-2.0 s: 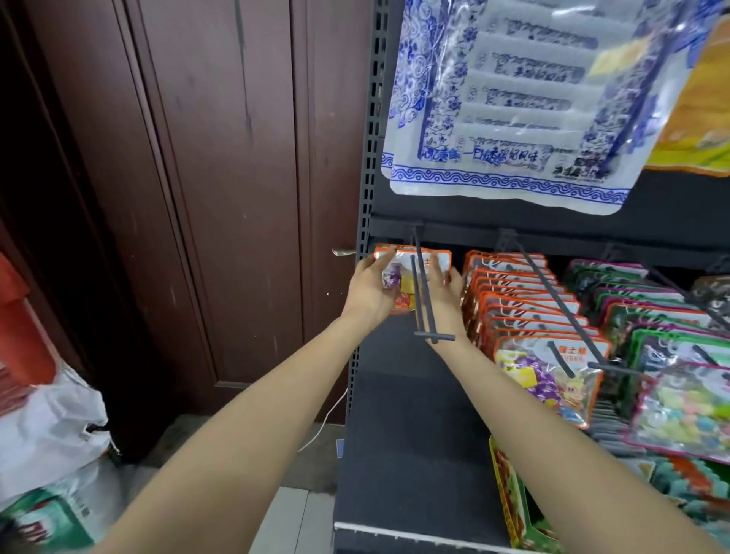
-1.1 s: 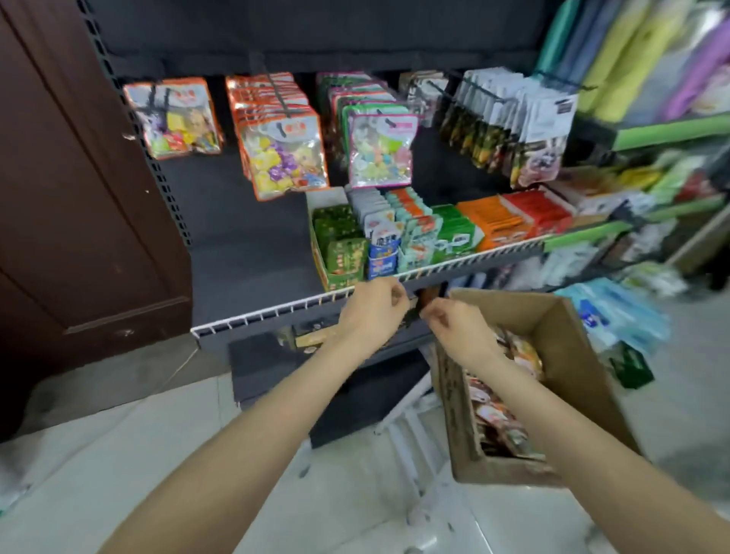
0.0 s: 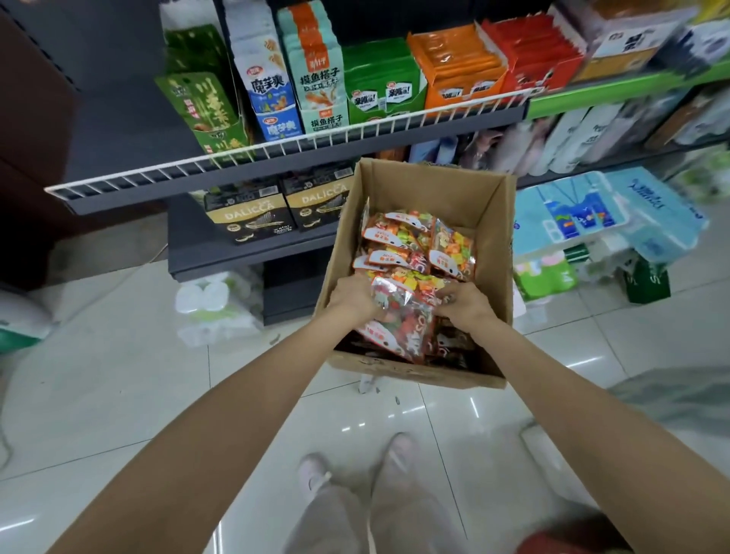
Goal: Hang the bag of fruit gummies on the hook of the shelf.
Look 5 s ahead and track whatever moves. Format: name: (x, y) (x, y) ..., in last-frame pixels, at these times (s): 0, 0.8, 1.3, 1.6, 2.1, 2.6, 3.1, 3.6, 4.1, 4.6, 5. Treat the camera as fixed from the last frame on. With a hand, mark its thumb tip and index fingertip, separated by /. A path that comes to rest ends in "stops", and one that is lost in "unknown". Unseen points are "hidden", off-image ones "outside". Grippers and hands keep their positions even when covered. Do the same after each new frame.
orange-edged bag of fruit gummies: hidden (435, 257) (270, 132) (126, 77) outside outside outside outside outside stops
bag of red and green gummies: (399, 316) (338, 217) (241, 125) (88, 70) outside outside outside outside outside outside outside
left hand: (395, 316)/(372, 288) (326, 177)/(326, 189) (217, 24)/(209, 88) outside/(33, 15) outside outside outside outside outside outside outside
right hand: (432, 307)/(438, 294) (447, 220)/(451, 236) (231, 71)/(220, 78) (48, 23)/(24, 21) outside outside outside outside outside outside outside

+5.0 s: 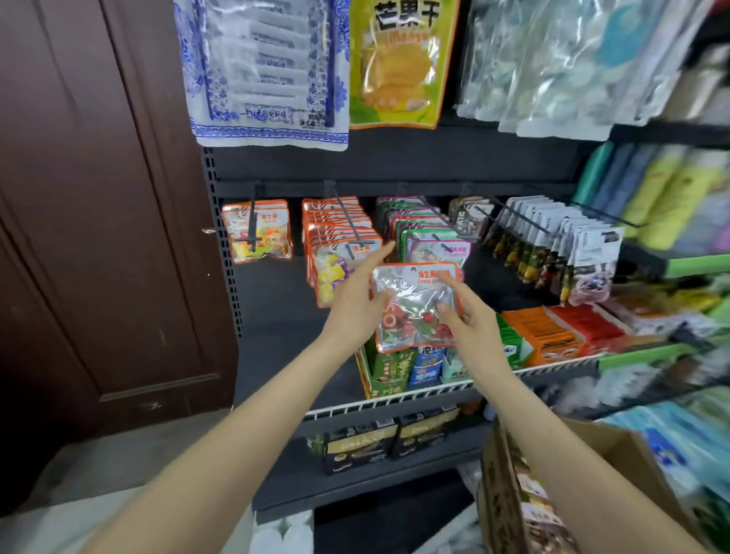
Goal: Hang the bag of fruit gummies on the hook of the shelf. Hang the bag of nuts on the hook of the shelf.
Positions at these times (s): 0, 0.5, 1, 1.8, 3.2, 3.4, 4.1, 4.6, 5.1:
bag of red and green gummies: (415, 306) (473, 288) (441, 294) (354, 281) stops
orange-edged bag of fruit gummies: hidden hidden hidden hidden (556, 479) (548, 477) (577, 432) (496, 383) (362, 362)
orange-edged bag of fruit gummies: hidden hidden hidden hidden hidden hidden (571, 464) (475, 422) (308, 375)
left hand: (392, 288)/(396, 245) (484, 309)/(462, 251) (435, 308)/(426, 252) (340, 296)/(335, 245) (542, 515)/(536, 464) (538, 518)/(525, 471) (567, 420)/(565, 417) (489, 365)/(479, 369) (324, 331)/(318, 336)
right hand: (438, 299)/(435, 269) (482, 304)/(490, 256) (460, 294)/(456, 252) (374, 283)/(369, 246) (583, 540)/(566, 473) (570, 525)/(555, 474) (589, 418)/(593, 426) (513, 363)/(514, 371) (382, 339)/(401, 358)

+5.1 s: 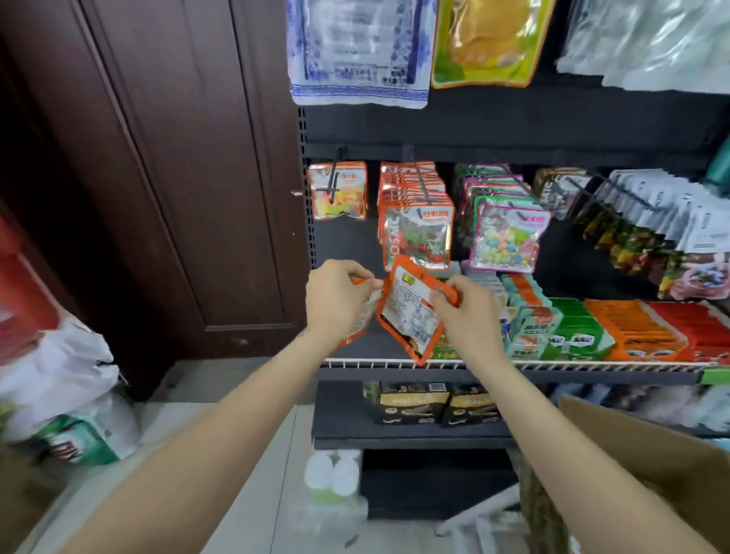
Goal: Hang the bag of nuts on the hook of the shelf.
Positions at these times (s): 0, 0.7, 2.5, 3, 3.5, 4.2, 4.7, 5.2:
orange-edged bag of fruit gummies: (413, 308) (341, 271) (335, 215) (328, 194) (308, 182) (308, 182) (308, 182) hidden
orange-edged bag of fruit gummies: (363, 313) (330, 284) (265, 223) (263, 221) (312, 226) (329, 237) (330, 232) (335, 198)
left hand: (381, 276)/(376, 281) (338, 246)/(341, 240) (260, 177)/(262, 181) (258, 180)/(257, 184) (298, 201)/(304, 207) (313, 237)/(303, 193) (315, 231)/(305, 189) (322, 207)/(314, 166)
right hand: (435, 291)/(450, 309) (329, 286)/(329, 273) (355, 189)/(359, 190) (348, 198)/(358, 174) (299, 248)/(296, 218) (334, 221)/(335, 195) (337, 217)/(342, 192) (340, 206)/(347, 171)

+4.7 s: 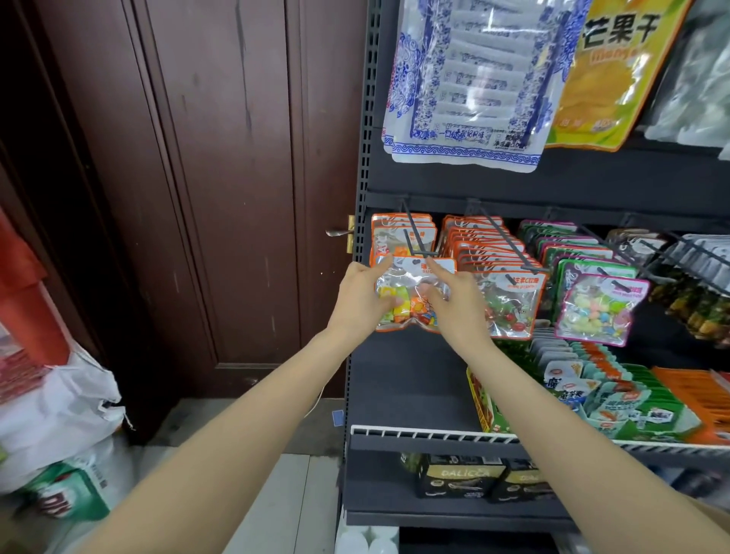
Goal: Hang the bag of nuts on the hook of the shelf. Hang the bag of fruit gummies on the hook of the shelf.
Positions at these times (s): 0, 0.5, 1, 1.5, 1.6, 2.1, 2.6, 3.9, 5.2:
orange-edged bag of fruit gummies: (411, 294) (403, 252) (400, 246) stops
orange-edged bag of fruit gummies: hidden hidden hidden hidden hidden outside outside outside (413, 294)
orange-edged bag of fruit gummies: hidden hidden hidden hidden hidden hidden hidden outside (351, 285)
left hand: (400, 294)/(388, 247) (392, 262)/(384, 219) (404, 281)/(407, 273) (662, 526)/(661, 524) outside outside outside (727, 507)/(728, 523) (342, 252)/(349, 263)
right hand: (426, 280)/(429, 252) (412, 262)/(421, 226) (428, 275)/(418, 258) outside/(691, 549) outside outside outside outside (436, 254)/(433, 258)

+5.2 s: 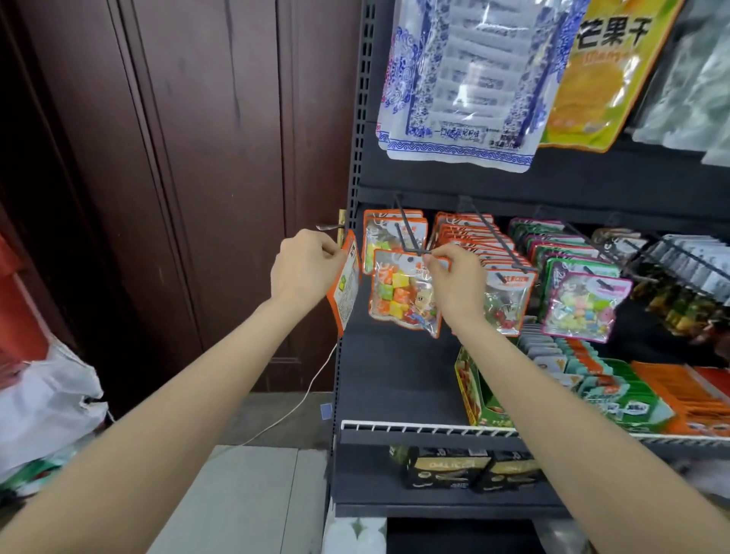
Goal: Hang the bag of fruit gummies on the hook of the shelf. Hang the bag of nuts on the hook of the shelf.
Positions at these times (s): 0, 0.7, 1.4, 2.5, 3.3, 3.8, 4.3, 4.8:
orange-edged bag of fruit gummies: (406, 291) (394, 249) (398, 238) hidden hidden hidden hidden hidden
orange-edged bag of fruit gummies: (344, 282) (366, 281) (408, 297) (394, 255) (394, 243) stops
orange-edged bag of fruit gummies: hidden hidden hidden hidden hidden outside outside (630, 454)
brown-edged bag of nuts: hidden hidden hidden hidden hidden hidden (700, 531) (619, 428)
left hand: (336, 249)/(343, 260) (354, 248)/(357, 263) (400, 291)/(388, 249) (379, 259)/(374, 225) (684, 543)/(684, 538) outside/(650, 525) (681, 505)/(676, 491) (601, 390)/(601, 384)
right hand: (430, 252)/(426, 256) (427, 238)/(423, 213) (422, 291)/(443, 246) (409, 253)/(408, 221) outside outside outside (690, 430)/(688, 424)

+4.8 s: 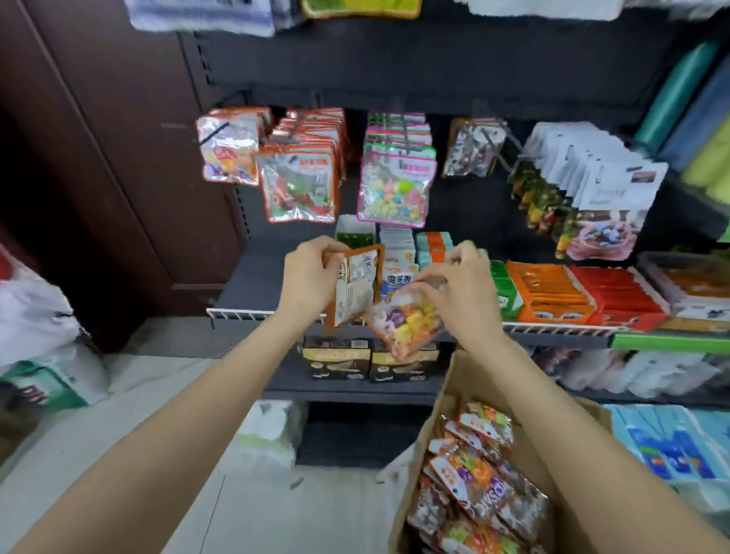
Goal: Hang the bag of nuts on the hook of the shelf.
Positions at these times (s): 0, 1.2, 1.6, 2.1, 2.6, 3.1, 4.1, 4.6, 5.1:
orange-edged bag of fruit gummies: (407, 320) (223, 176) (232, 180) (219, 161) (215, 159) (215, 159) (215, 159) (215, 159) hidden
brown-edged bag of nuts: (355, 286) (114, 178) (115, 182) (145, 201) (337, 239) (510, 242) (500, 204) (491, 156) (475, 145)
left hand: (334, 251)/(346, 249) (98, 131)/(114, 132) (96, 132)/(108, 134) (135, 156)/(137, 151) (325, 195)/(328, 196) (501, 227)/(508, 189) (480, 184)/(484, 157) (474, 165)/(468, 128) (480, 173)/(469, 144)
right hand: (411, 283)/(415, 280) (195, 130)/(204, 131) (201, 134)/(214, 133) (206, 149)/(206, 134) (344, 231)/(334, 210) (524, 211)/(534, 194) (522, 175)/(520, 163) unknown

